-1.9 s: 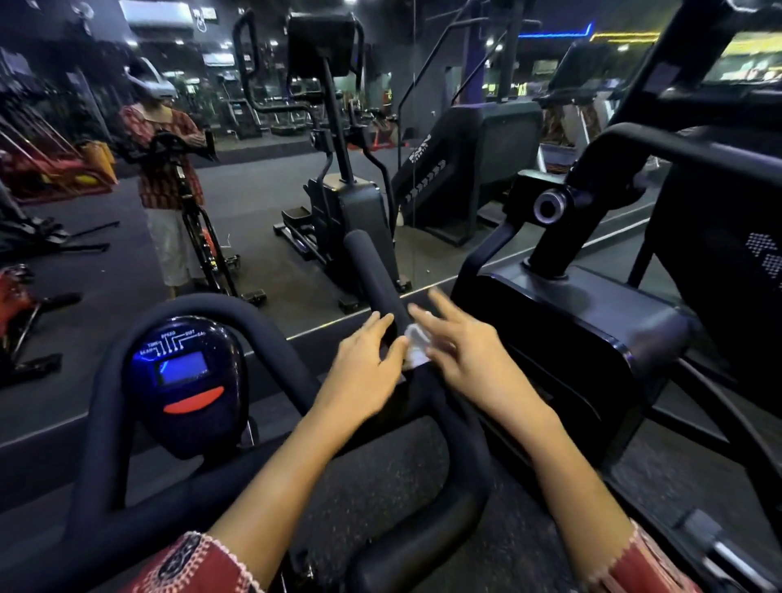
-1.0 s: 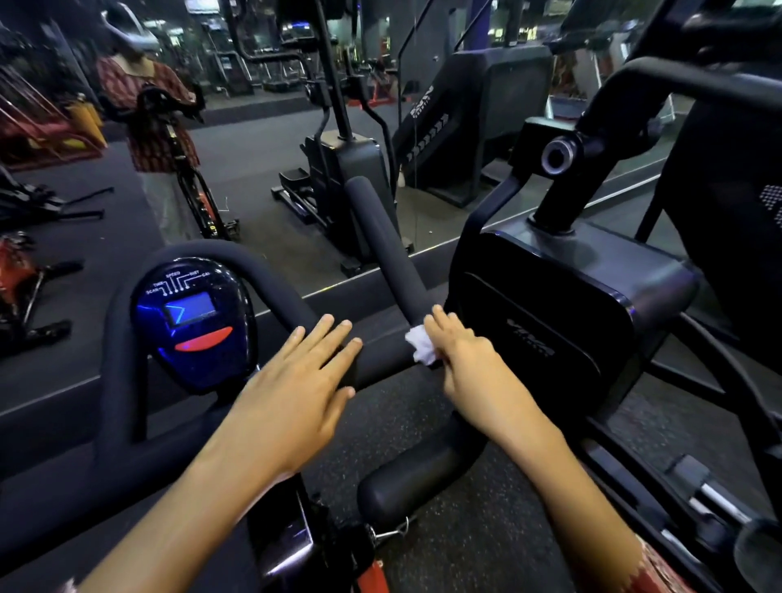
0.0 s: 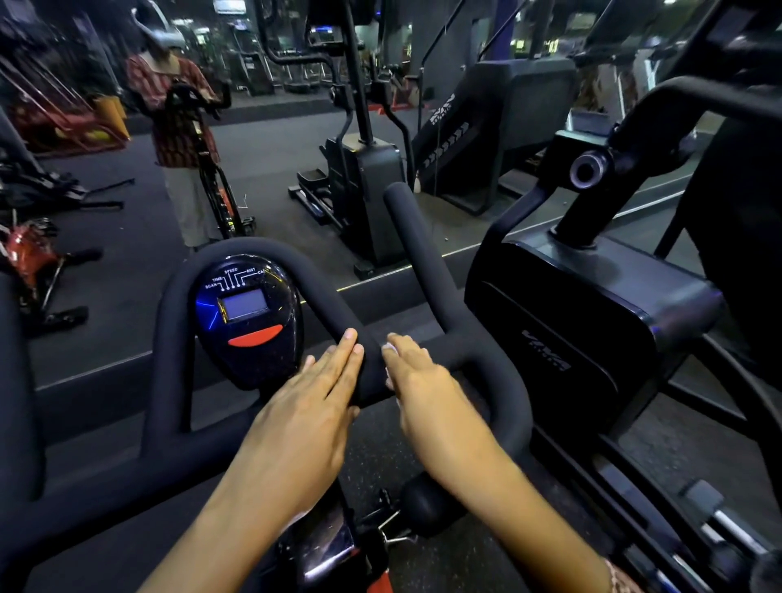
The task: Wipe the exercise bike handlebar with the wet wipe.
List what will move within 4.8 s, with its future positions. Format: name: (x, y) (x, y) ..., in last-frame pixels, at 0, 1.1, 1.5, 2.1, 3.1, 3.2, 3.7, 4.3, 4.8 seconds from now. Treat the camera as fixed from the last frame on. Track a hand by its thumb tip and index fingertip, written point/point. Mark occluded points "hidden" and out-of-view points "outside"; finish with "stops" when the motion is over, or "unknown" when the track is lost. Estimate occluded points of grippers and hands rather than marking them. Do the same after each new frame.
white wet wipe: (389, 364) (330, 386) (340, 365) (202, 407) (146, 440) (161, 428) (324, 379) (256, 270) (281, 321)
left hand: (348, 406)/(348, 352) (293, 450)/(308, 400) (192, 478)/(207, 432) (114, 526)/(143, 474) (87, 535)/(107, 486) (96, 528)/(119, 478) (215, 491)/(229, 435) (217, 359)/(180, 283) (211, 354)/(183, 281)
right hand: (404, 375)/(378, 338) (328, 444)/(316, 375) (342, 440)/(346, 371) (245, 499)/(214, 429) (155, 498)/(110, 456) (202, 485)/(142, 454) (322, 461)/(295, 395) (238, 323)/(231, 270) (281, 367)/(256, 303)

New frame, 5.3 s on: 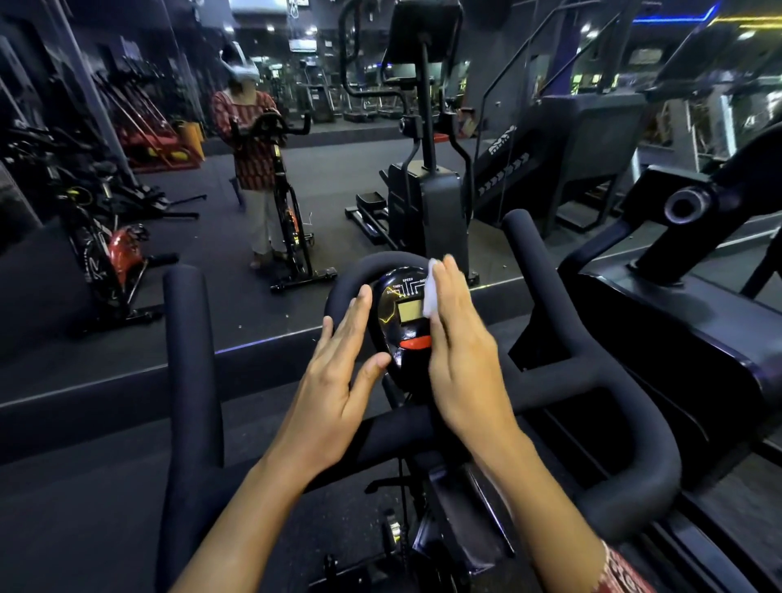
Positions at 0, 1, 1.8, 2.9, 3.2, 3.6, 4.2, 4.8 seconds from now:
white wet wipe: (430, 293) (435, 324) (437, 282) (430, 315) (433, 306) (434, 294) (430, 262) (473, 376)
left hand: (387, 351)/(362, 284) (377, 347)/(357, 287) (378, 349)/(354, 288) (381, 353)/(354, 292) (384, 353)/(354, 291) (384, 352)/(353, 291) (357, 340)/(342, 286) (350, 344)/(349, 300)
right hand: (434, 320)/(434, 266) (413, 364)/(403, 305) (431, 296)/(437, 256) (405, 354)/(408, 293) (415, 339)/(421, 280) (407, 331)/(413, 268) (375, 294)/(376, 265) (481, 403)/(457, 378)

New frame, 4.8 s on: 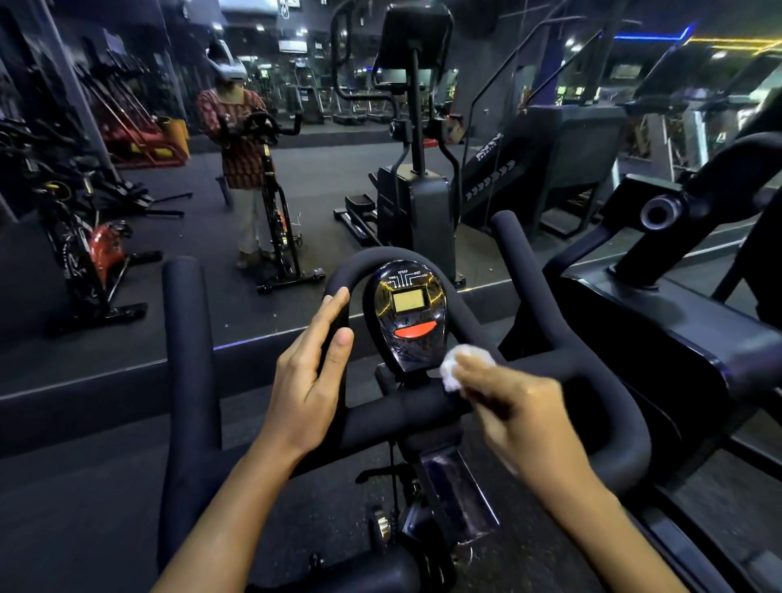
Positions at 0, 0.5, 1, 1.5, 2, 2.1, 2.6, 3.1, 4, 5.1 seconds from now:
white wet wipe: (463, 364) (410, 384) (368, 259) (393, 251) (433, 256) (437, 239) (458, 256) (419, 258) (443, 408) (362, 257)
left hand: (349, 330)/(347, 291) (357, 331)/(352, 294) (355, 255)/(342, 227) (370, 255)/(360, 224) (366, 253)/(370, 233) (368, 254)/(371, 235) (367, 261)/(364, 242) (354, 285)/(343, 251) (349, 390)/(337, 330) (256, 280)/(317, 292)
right hand: (470, 389)/(449, 366) (441, 394)/(416, 359) (370, 249)/(356, 250) (397, 261)/(382, 249) (447, 263)/(426, 253) (430, 245)/(409, 236) (437, 258)/(418, 241) (438, 292)/(418, 261) (467, 421)/(430, 394) (327, 303)/(344, 318)

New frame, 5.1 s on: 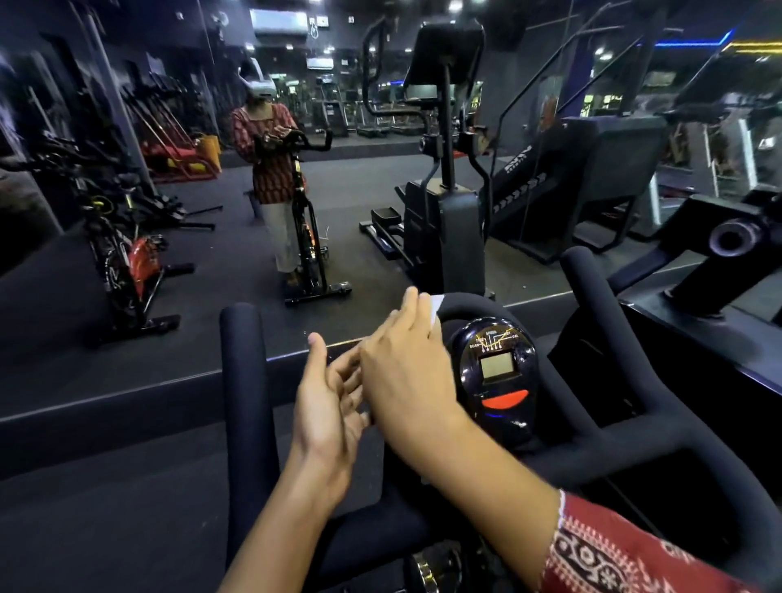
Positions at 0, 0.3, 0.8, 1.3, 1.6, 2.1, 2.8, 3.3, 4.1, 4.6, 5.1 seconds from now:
white wet wipe: (435, 307) (407, 382) (431, 503) (376, 498) (227, 534) outside outside outside (527, 561) outside (585, 437)
left hand: (321, 334)/(382, 342) (331, 365)/(398, 373) (395, 526)/(405, 493) outside/(241, 538) (186, 590)/(219, 543) outside/(209, 564) outside outside outside outside/(467, 495) (599, 585)/(543, 477)
right hand: (401, 363)/(410, 371) (405, 459)/(397, 426) (479, 556)/(442, 502) outside/(374, 523) (237, 545)/(228, 496) outside outside outside (527, 587)/(515, 519) outside (631, 494)/(570, 442)

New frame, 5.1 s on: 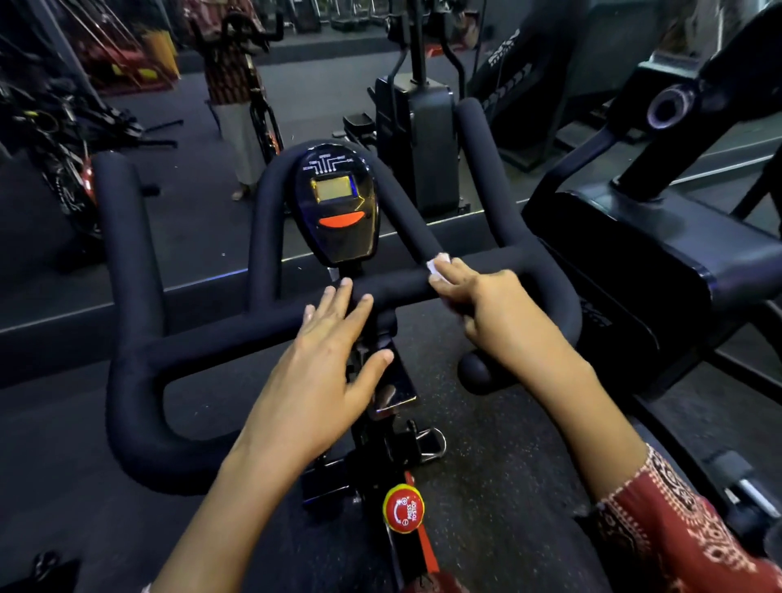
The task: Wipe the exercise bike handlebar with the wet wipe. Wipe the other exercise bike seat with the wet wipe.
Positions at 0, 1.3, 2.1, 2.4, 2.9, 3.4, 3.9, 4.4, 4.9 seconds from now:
white wet wipe: (439, 267) (526, 341) outside hidden hidden hidden hidden hidden hidden
left hand: (397, 347)/(373, 282) (464, 376)/(474, 343) outside unknown
right hand: (470, 307)/(428, 273) (528, 331)/(507, 337) outside unknown

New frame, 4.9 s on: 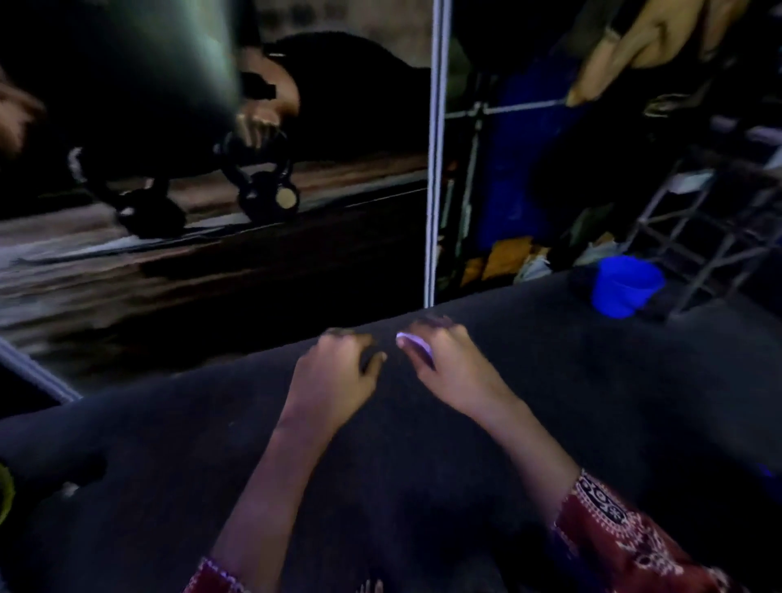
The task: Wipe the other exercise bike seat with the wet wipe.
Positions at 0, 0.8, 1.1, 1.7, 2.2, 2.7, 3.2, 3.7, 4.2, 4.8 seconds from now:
white wet wipe: (414, 342) (741, 312) outside outside outside outside outside outside outside outside
left hand: (385, 342)/(379, 333) (717, 309)/(725, 306) outside outside outside outside outside outside outside outside
right hand: (405, 330)/(404, 332) (741, 309)/(743, 324) outside outside outside outside outside outside outside outside

